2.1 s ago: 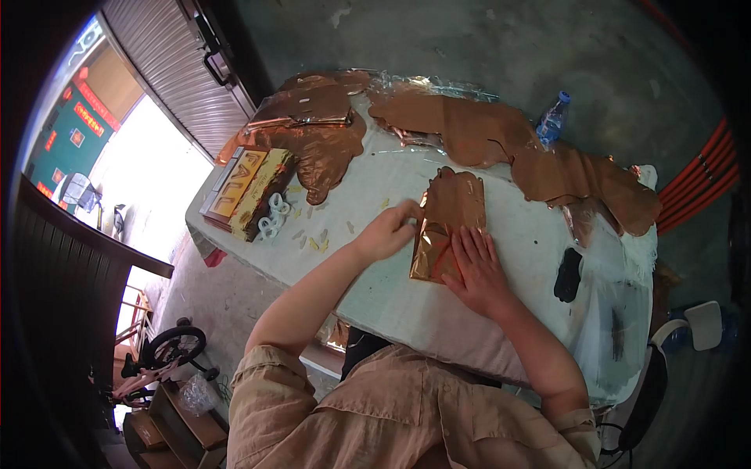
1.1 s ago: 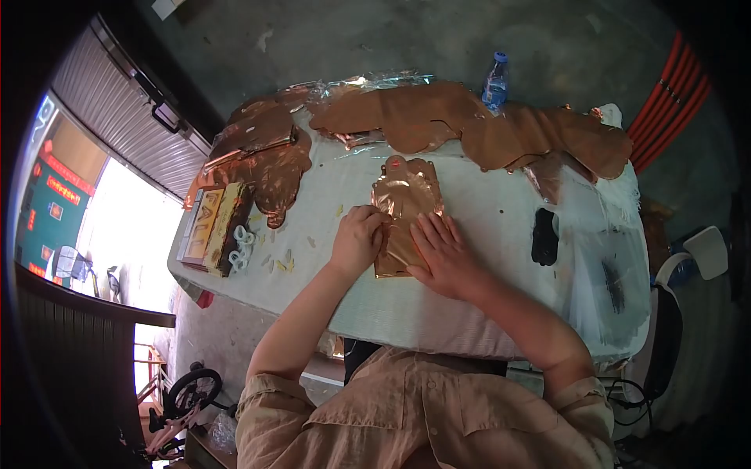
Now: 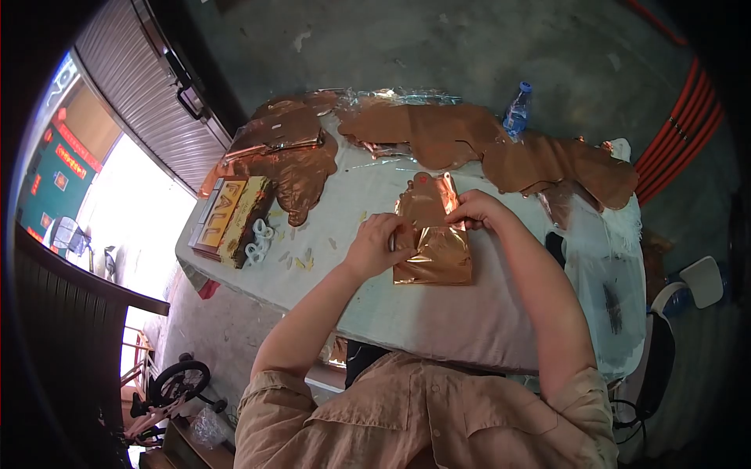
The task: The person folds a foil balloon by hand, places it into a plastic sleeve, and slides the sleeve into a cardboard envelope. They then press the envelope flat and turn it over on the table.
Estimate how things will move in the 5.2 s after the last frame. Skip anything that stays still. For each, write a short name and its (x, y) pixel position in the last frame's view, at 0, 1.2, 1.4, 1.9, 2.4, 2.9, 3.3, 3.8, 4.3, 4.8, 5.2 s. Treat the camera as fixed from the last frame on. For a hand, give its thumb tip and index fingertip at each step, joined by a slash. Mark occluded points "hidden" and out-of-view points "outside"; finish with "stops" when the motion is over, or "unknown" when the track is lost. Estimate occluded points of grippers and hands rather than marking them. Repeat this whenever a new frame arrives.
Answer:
copper foil balloon: (431, 232) (437, 280) (439, 293) (440, 296) (435, 291) (433, 277) (433, 280) (437, 296) (438, 295) (426, 300) (422, 299)
left hand: (405, 247)/(406, 223) (402, 264)/(404, 262) (399, 266)/(407, 261) (403, 281)/(422, 267) (412, 270)/(418, 244) (402, 259)/(400, 250) (405, 260)/(399, 254) (401, 290)/(415, 275) (416, 318)/(425, 293) (416, 319)/(426, 293) (392, 307)/(407, 286)
right hand: (446, 221)/(449, 218) (453, 256)/(451, 245) (466, 267)/(463, 261) (464, 273)/(464, 269) (459, 263)/(455, 256) (457, 258)/(454, 250) (451, 260)/(451, 251) (456, 274)/(459, 271) (481, 269)/(470, 260) (435, 295)/(435, 260) (433, 299)/(435, 260)

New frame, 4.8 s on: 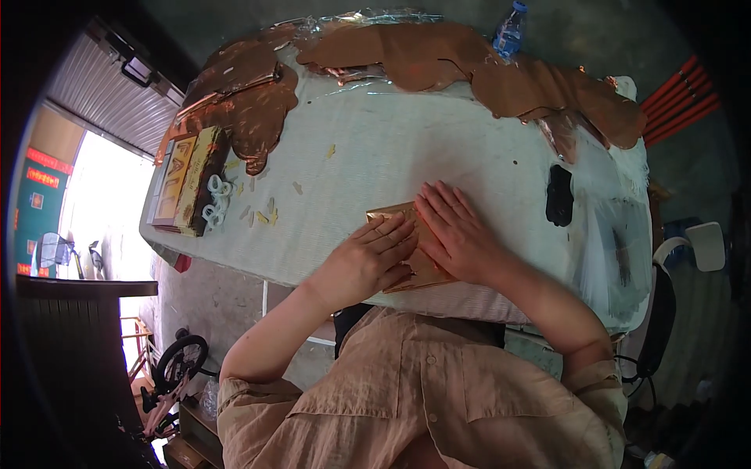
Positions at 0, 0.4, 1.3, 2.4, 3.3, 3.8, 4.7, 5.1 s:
copper foil balloon: (414, 247) (410, 246) (411, 246) (409, 246) (413, 250) (428, 244) stops
left hand: (404, 271)/(414, 239) (374, 260)/(390, 233) (373, 239)/(376, 225) (371, 253)/(376, 223) (392, 300)/(390, 227) (386, 302)/(387, 229) stops
right hand: (425, 240)/(422, 198) (423, 245)/(422, 197) (423, 248)/(423, 197) (418, 253)/(422, 197) (416, 255)/(422, 199) (496, 160)/(469, 164) (472, 254)/(475, 244) (462, 247)/(466, 233)

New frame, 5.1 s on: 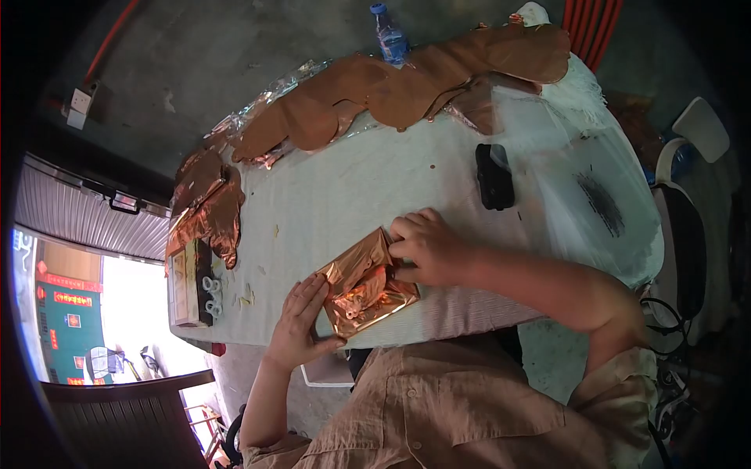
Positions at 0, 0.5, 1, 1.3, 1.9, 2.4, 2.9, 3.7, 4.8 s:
copper foil balloon: (368, 284) (366, 285) (364, 283) (362, 286) (357, 291) (362, 330) (330, 246) (356, 225) (346, 237)
printed FALL cardboard card: (184, 284) (184, 284) (184, 284) (184, 284) (184, 284) (184, 284) (184, 284) (184, 284) (168, 277)
right hand: (398, 275)/(399, 260) (383, 256)/(374, 232) (406, 263)/(390, 254) (399, 252)/(388, 242) (379, 283)/(354, 248) (376, 311)/(359, 277) (365, 236)/(361, 227) (375, 239)/(371, 213) (366, 249)/(358, 216)

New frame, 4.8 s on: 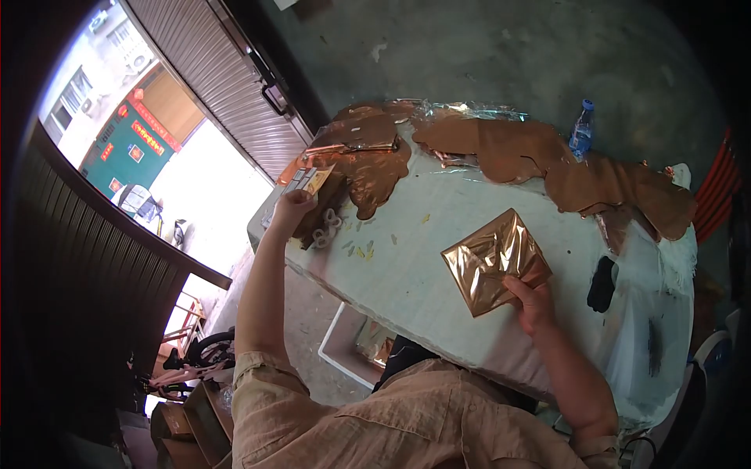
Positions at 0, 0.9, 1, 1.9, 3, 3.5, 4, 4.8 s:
copper foil balloon: (496, 261) (505, 256) (506, 258) (523, 244) (486, 302) (490, 303) (490, 299) (485, 300)
printed FALL cardboard card: (311, 184) (458, 297) (483, 309) stops
left hand: (315, 200)/(311, 203) (431, 261)/(421, 266) (409, 254)/(400, 261) (424, 259)/(425, 261) (453, 306)/(465, 285) (465, 314)/(478, 293) (468, 310)/(476, 285) (497, 270)/(509, 261)
right hand: (507, 279)/(513, 253) (518, 278)/(523, 252) (518, 277)/(521, 253) (536, 261)/(538, 248) (499, 305)/(496, 291) (515, 300)/(533, 270) (474, 330)/(510, 276) (473, 333)/(515, 280)

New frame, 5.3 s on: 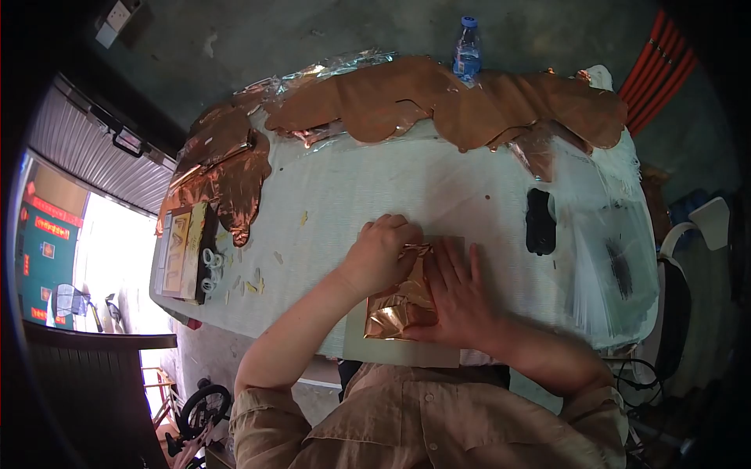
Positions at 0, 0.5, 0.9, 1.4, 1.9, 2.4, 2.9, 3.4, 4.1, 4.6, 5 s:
left hand: (411, 253)/(415, 241) (413, 252)/(418, 242) (412, 252)/(418, 242) (412, 258)/(418, 248) (408, 250)/(411, 244) (395, 312)/(410, 268) (371, 344)/(393, 271) (373, 333)/(391, 276) (407, 253)/(415, 245) stops

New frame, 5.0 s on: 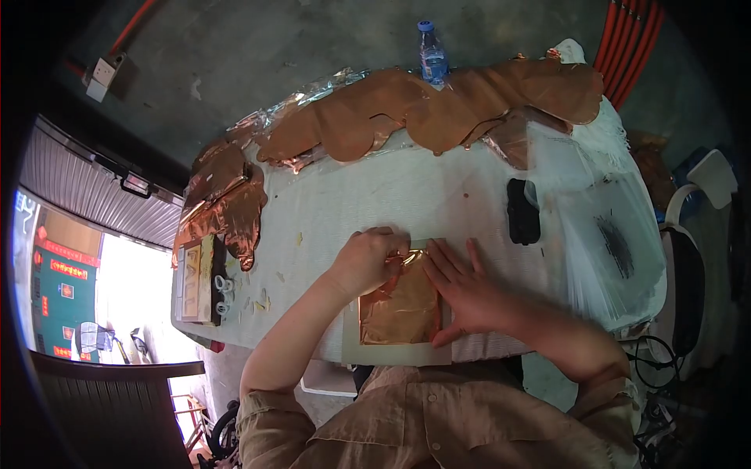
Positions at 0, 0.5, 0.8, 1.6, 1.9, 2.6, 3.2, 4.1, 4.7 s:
left hand: (393, 262)/(400, 252) (396, 258)/(401, 250) (399, 255)/(399, 250) (363, 250)/(365, 242) (377, 260)/(382, 249) (382, 257)/(382, 251) (384, 254)/(382, 247) (383, 259)/(384, 248) (384, 316)/(380, 260)

